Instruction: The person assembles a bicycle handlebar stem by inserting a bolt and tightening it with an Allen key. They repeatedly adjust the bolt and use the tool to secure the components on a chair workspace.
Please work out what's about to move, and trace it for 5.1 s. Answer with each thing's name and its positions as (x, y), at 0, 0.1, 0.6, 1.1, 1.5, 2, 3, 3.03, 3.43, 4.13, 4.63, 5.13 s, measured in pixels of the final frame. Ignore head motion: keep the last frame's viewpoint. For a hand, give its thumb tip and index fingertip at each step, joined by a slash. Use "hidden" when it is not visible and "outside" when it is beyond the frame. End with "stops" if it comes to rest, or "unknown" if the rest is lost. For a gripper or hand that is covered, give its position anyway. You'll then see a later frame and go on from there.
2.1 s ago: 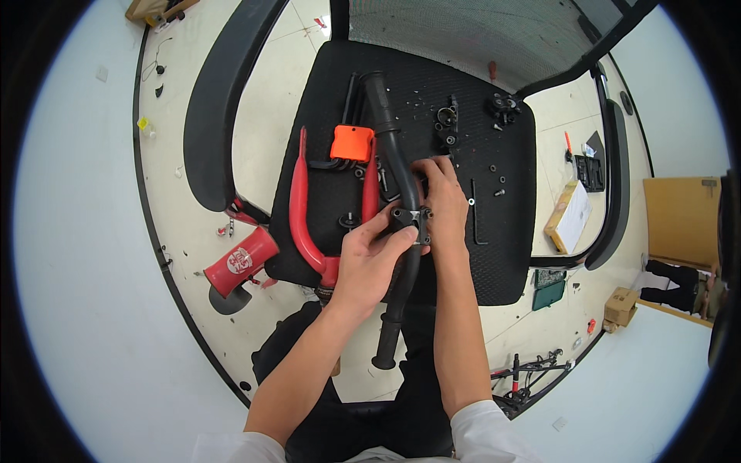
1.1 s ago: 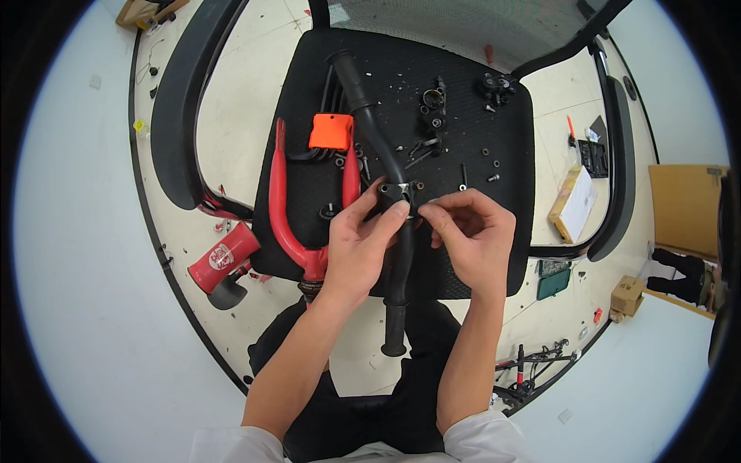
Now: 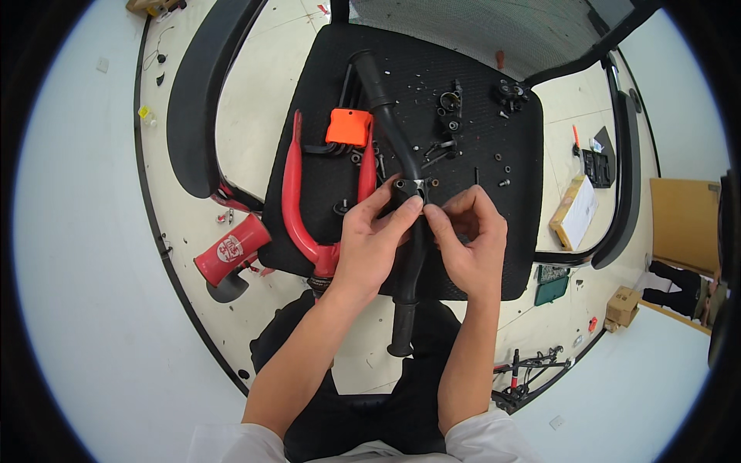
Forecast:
black handlebar with stem clamp: (415, 192) (415, 193) (415, 194) (414, 192) (414, 193) (414, 194) (420, 215) (421, 216) (426, 218) (431, 219) (438, 219) (442, 217)
small stem bolt: hidden hidden hidden hidden hidden hidden hidden hidden hidden (459, 168) (445, 214) (453, 206)
right hand: (432, 213)/(440, 213) (435, 213)/(441, 211) (434, 218)/(435, 206) (433, 218)/(432, 208) (428, 213)/(432, 208) (421, 217)/(438, 216) (439, 164)/(435, 148) (438, 163)/(434, 147) (438, 153)/(438, 148) (467, 176)/(466, 167) (458, 222)/(463, 213) (453, 212)/(462, 207)

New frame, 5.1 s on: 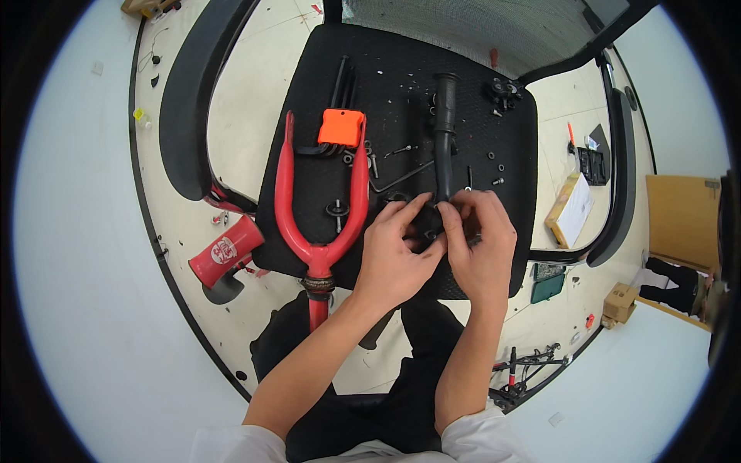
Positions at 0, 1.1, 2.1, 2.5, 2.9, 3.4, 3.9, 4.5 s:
black handlebar with stem clamp: (435, 216) (437, 216) (407, 205) (433, 207) stops
small stem bolt: (401, 150) (401, 150) (424, 197) (437, 224) (440, 231) (434, 228) (434, 227) hidden
left hand: (445, 237)/(426, 198) (442, 240)/(432, 194) (413, 226)/(410, 189) (441, 234)/(427, 186) (440, 240)/(432, 189) (440, 242)/(428, 189) stops
right hand: (446, 211)/(455, 206) (453, 201)/(460, 221) (422, 161)/(425, 152) (445, 229)/(452, 215) (447, 239)/(449, 227) (436, 228)/(450, 233) (444, 231)/(451, 226) (490, 201)/(487, 213)

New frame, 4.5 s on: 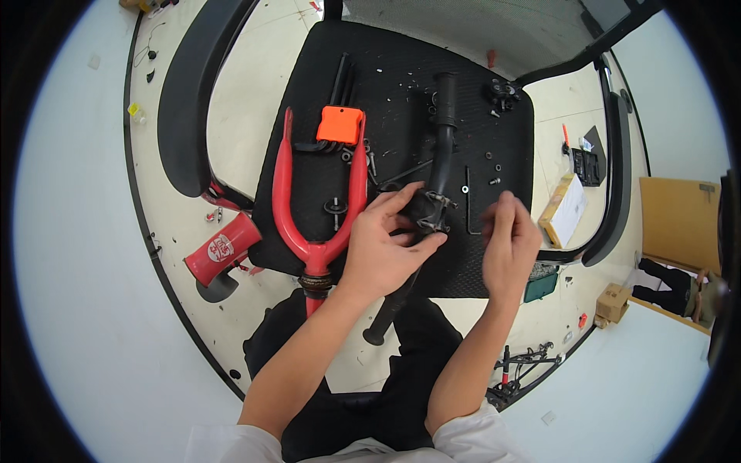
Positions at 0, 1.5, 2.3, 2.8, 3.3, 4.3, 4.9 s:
black handlebar with stem clamp: (432, 211) (422, 204) (423, 205) (423, 205) (415, 204) (426, 218) (424, 204)
black Allen key: (468, 205) (496, 196) (492, 192) (496, 193) (483, 204) (491, 214) (479, 227)
left hand: (441, 240)/(423, 185) (433, 218)/(426, 188) (435, 221)/(428, 192) (433, 220)/(428, 192) (428, 211)/(420, 189) (437, 232)/(423, 198) (429, 208)/(426, 186)
right hand: (489, 201)/(485, 213) (493, 190)/(483, 193) (498, 183)/(486, 186) (494, 186)/(485, 188) (486, 194)/(480, 203) (474, 210)/(469, 203) (458, 229)/(456, 222)

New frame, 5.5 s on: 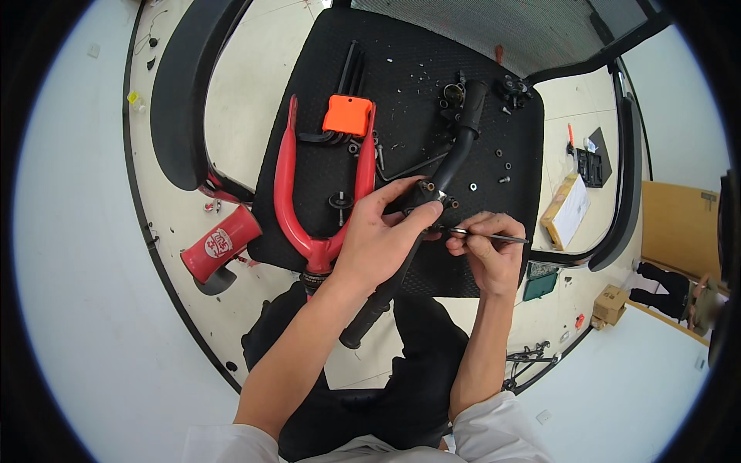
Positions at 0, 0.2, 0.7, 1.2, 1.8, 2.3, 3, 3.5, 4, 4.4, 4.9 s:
black handlebar with stem clamp: (432, 198) (432, 196) (433, 190) (456, 209) (436, 223) (436, 189) (428, 180) (433, 185) (427, 179) (443, 193) (437, 188)
black Allen key: (486, 235) (481, 236) (469, 264) (454, 227) (432, 177) (470, 186) (415, 238) (471, 171) (413, 242) (471, 170) (428, 245)
left hand: (438, 204)/(436, 184) (437, 200)/(436, 184) (435, 195)/(437, 182) (452, 219)/(446, 197) (424, 229)/(413, 203) (436, 224)/(412, 202) (426, 216)/(406, 218) (430, 219)/(408, 231) (426, 222)/(405, 220) (431, 229)/(408, 237) (431, 230)/(411, 231)
right hand: (469, 239)/(469, 230) (468, 242)/(468, 232) (449, 251)/(453, 237) (421, 280)/(428, 274) (425, 199)/(446, 210) (492, 147)/(487, 153) (380, 296)/(393, 282) (488, 128)/(491, 151) (380, 283)/(385, 274) (471, 124)/(483, 142) (391, 287)/(398, 279)

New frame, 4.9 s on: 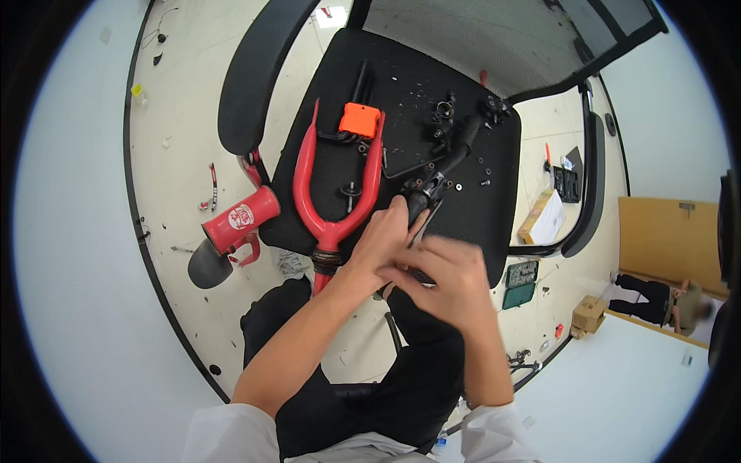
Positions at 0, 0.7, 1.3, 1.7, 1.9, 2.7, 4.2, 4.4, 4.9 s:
black Allen key: (426, 225) (452, 238) (437, 192) (458, 220) (453, 217) (459, 213) (460, 233) (440, 234) (468, 177)
left hand: (424, 221)/(405, 223) (421, 219)/(400, 225) (421, 219)/(401, 224) (429, 208)/(412, 224) (337, 150)/(404, 178) (400, 185)/(410, 168) (422, 212)/(400, 220) (421, 210)/(400, 217) (429, 222)/(407, 227)
right hand: (394, 262)/(402, 253) (458, 271)/(460, 263) (431, 156)/(434, 155) (460, 228)/(464, 231) (455, 225)/(455, 232) (460, 220)/(456, 229) (476, 272)/(473, 263) (433, 280)/(432, 270) (480, 148)/(484, 157)

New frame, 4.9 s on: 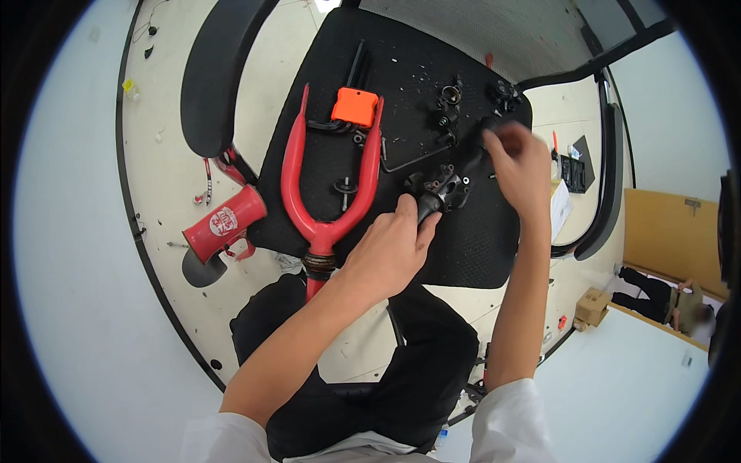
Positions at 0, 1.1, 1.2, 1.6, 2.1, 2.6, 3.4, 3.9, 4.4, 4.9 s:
black handlebar with stem clamp: (443, 188) (440, 186) (439, 185) (446, 194) (445, 190) (429, 178) (443, 181) (441, 188) (441, 179) (441, 180)
black Allen key: (474, 168) (476, 187) (466, 213) (457, 222) (443, 236) (459, 219) (479, 196) (477, 201) (474, 205) (421, 203)
left hand: (431, 219)/(406, 224) (432, 218)/(405, 226) (433, 215)/(406, 224) (430, 237)/(414, 221) (437, 212)/(413, 225) (406, 197)/(410, 227) (403, 246)/(379, 245) (403, 243)/(383, 246) (404, 241)/(383, 243) (397, 240)/(382, 244)
right hand: (487, 137)/(491, 147) (486, 175)/(489, 174) (490, 219)/(492, 220) (429, 228)/(406, 178) (432, 276)/(428, 265) (420, 231)/(424, 214) (496, 192)/(497, 192) (409, 224)/(397, 179) (485, 223)/(488, 211) (407, 240)/(401, 204)

